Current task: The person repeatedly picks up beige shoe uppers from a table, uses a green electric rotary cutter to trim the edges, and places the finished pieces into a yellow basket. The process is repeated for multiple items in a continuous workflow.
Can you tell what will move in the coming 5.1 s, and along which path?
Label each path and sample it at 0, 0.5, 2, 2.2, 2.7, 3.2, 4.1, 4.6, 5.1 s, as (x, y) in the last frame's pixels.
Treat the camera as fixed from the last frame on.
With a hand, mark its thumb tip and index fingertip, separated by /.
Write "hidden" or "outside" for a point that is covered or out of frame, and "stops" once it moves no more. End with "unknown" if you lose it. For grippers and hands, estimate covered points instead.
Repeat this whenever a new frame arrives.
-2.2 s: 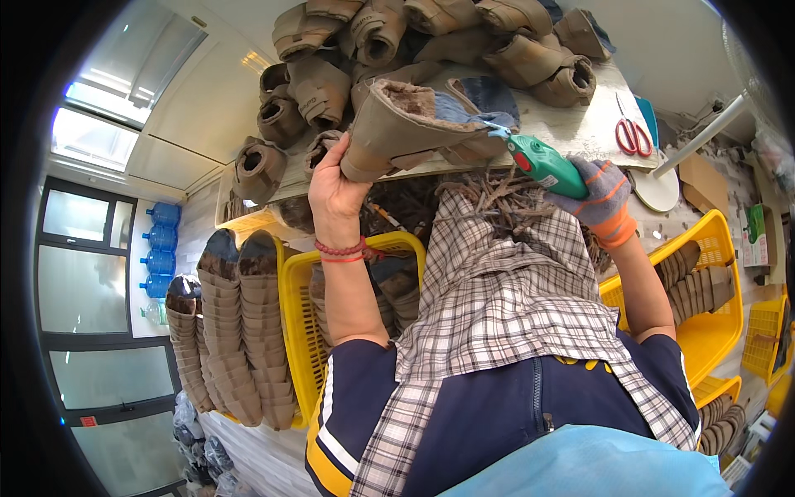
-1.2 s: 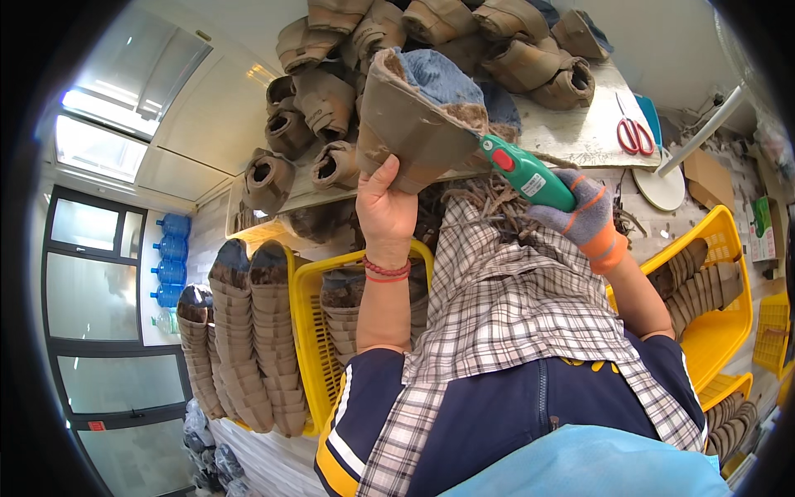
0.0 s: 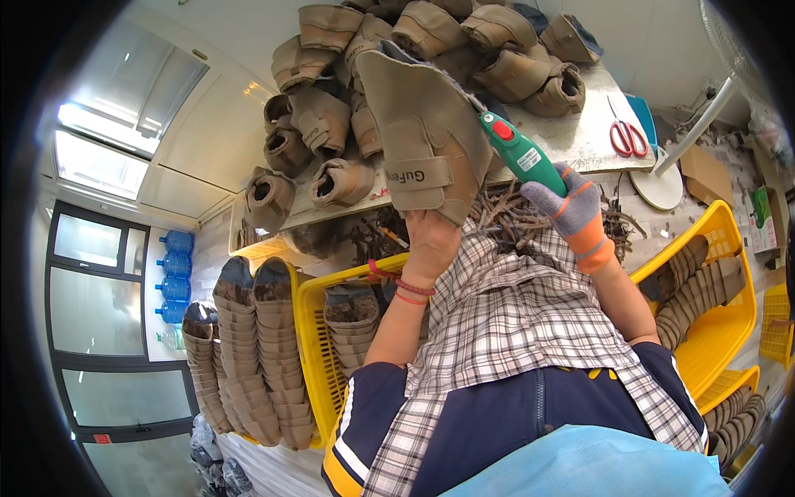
green electric cutter: (519, 154) (573, 155) (611, 188) (609, 188) (601, 182) (575, 181) (563, 190) (543, 194) (539, 184)
beige shoe upper: (422, 130) (371, 179) (270, 125) (260, 132) (271, 139) stops
beige shoe upper: (484, 128) (484, 128) (484, 128) (484, 128) (474, 136) (447, 142) (467, 154) (474, 139) (471, 131)
left hand: (455, 216)/(459, 187) (408, 244)/(399, 224) (264, 129)/(248, 117) (259, 139)/(230, 130) (450, 150)/(452, 150) (384, 147)/(383, 144) (402, 158)/(407, 152) (417, 158)/(425, 137) (447, 177)/(437, 150)
right hand: (523, 189)/(536, 178) (582, 182)/(582, 185) (619, 217)/(622, 222) (617, 215)/(617, 220) (599, 208)/(609, 202) (576, 207)/(595, 177) (568, 217)/(585, 181) (544, 229)/(560, 192) (538, 219)/(552, 193)

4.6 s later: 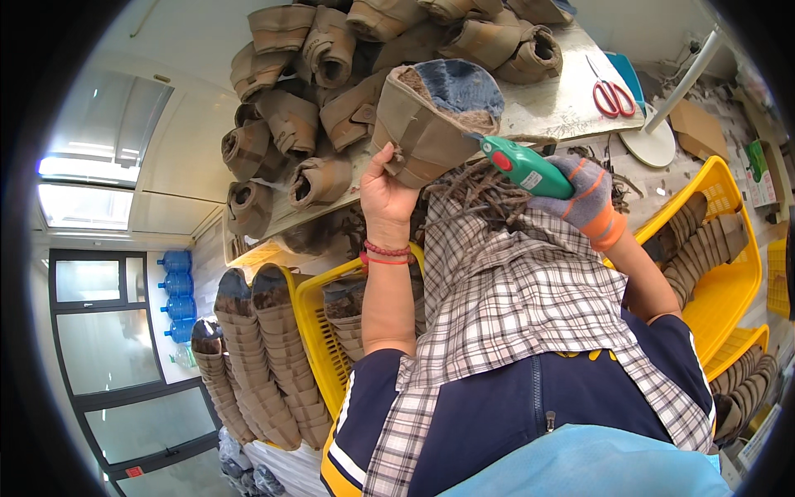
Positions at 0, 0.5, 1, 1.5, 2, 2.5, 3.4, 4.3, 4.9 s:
green electric cutter: (524, 166) (519, 157) (521, 146) (531, 126) (518, 105) (533, 131) stops
beige shoe upper: (432, 122) (428, 116) (428, 105) (447, 115) (317, 61) outside outside outside outside
yellow plastic basket: (698, 251) (698, 251) (698, 251) (698, 251) (698, 251) (698, 251) (686, 302) (699, 284) (705, 272)
left hand: (388, 147)/(395, 123) (421, 161)/(407, 134) (453, 164)/(455, 152) (466, 191)/(466, 168) (366, 123)/(336, 112) outside (246, 15)/(209, 8) (487, 105)/(505, 76) (515, 196)/(537, 183)
right hand: (531, 203)/(544, 162) (523, 193)/(536, 164) (520, 182)/(534, 158) (530, 158)/(541, 151) (516, 125)/(542, 118) (558, 159)/(574, 126) (650, 227)/(670, 241) (668, 214)/(679, 214) (652, 250)/(671, 235)

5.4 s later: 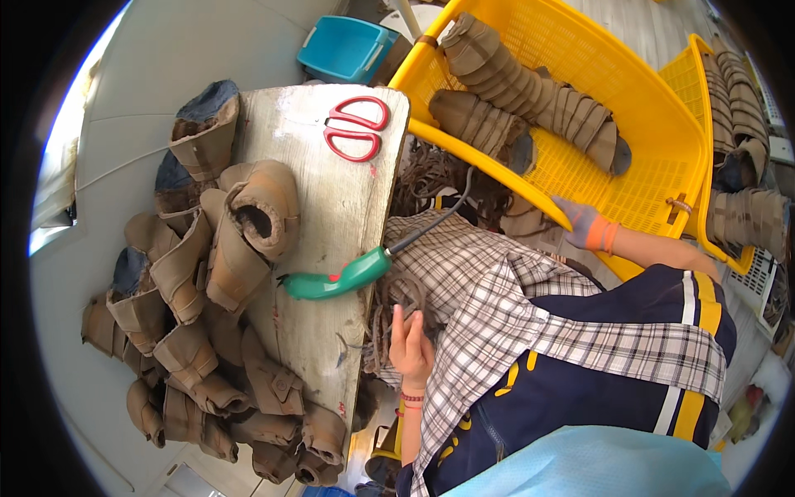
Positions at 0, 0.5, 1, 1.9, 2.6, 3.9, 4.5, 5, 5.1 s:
green electric cutter: (338, 278) (338, 278) (338, 278) (338, 278) (311, 277) (380, 332) (374, 351) (359, 374) (354, 375)
yellow plastic basket: (559, 124) (501, 156) stops
short stack of beige shoe uppers: (481, 127) (481, 141) (487, 140) (313, 141) (314, 149) stops
beige shoe upper: hidden hidden hidden (280, 332) (327, 407) (344, 373) (339, 377) (317, 405) (315, 409)
left hand: (415, 329)/(417, 314) (417, 330)/(417, 314) (403, 356)/(400, 340) (311, 345)/(304, 326) (332, 431)/(320, 415) (336, 399)/(328, 390) (332, 400)/(323, 385) (338, 416)/(315, 402) (341, 414)/(315, 405)
right hand: (567, 231)/(557, 198) (508, 135)/(512, 149) (513, 144)/(509, 143) (364, 153)/(330, 128) (342, 253)/(321, 242) (415, 300)/(393, 284) (409, 318)/(380, 307) (394, 351)/(366, 331) (390, 354)/(364, 333)

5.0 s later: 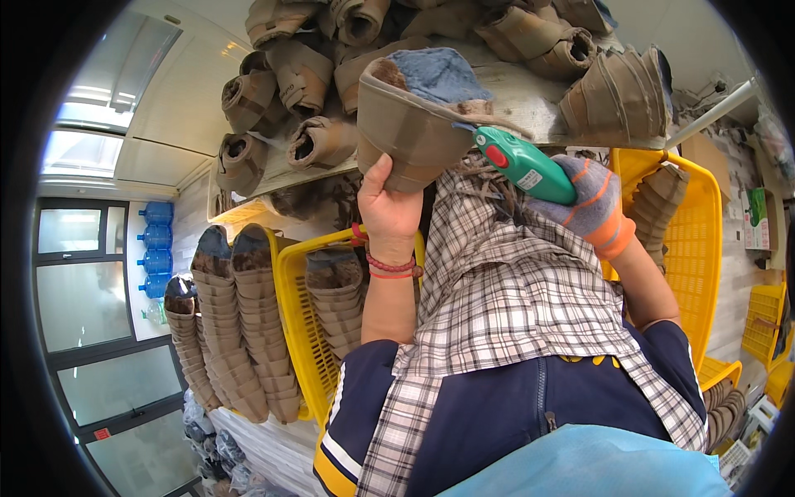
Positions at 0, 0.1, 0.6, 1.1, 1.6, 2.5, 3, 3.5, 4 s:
green electric cutter: (524, 165) (520, 159) (520, 132) (551, 103) (558, 168) (567, 192) (619, 203) (640, 187) (569, 167)
beige shoe upper: (416, 121) (414, 116) (397, 94) (455, 96) outside outside outside hidden hidden
beige shoe upper: (579, 107) (579, 107) (579, 107) (579, 107) (579, 107) (579, 107) (598, 112) (492, 93) (408, 109)
left hand: (382, 158)/(382, 125) (391, 161)/(384, 125) (445, 161)/(443, 148) (473, 196)/(473, 169) (374, 56)/(352, 33) outside (578, 134)/(578, 131) (421, 84)/(441, 73) (331, 111)/(354, 96)
right hand: (530, 204)/(546, 167) (526, 201)/(542, 165) (518, 179)/(537, 147) (543, 147)/(557, 138) (548, 192)/(566, 186) (553, 220)/(565, 214) (596, 236)/(609, 223) (618, 215)/(631, 204) (569, 193)/(589, 161)

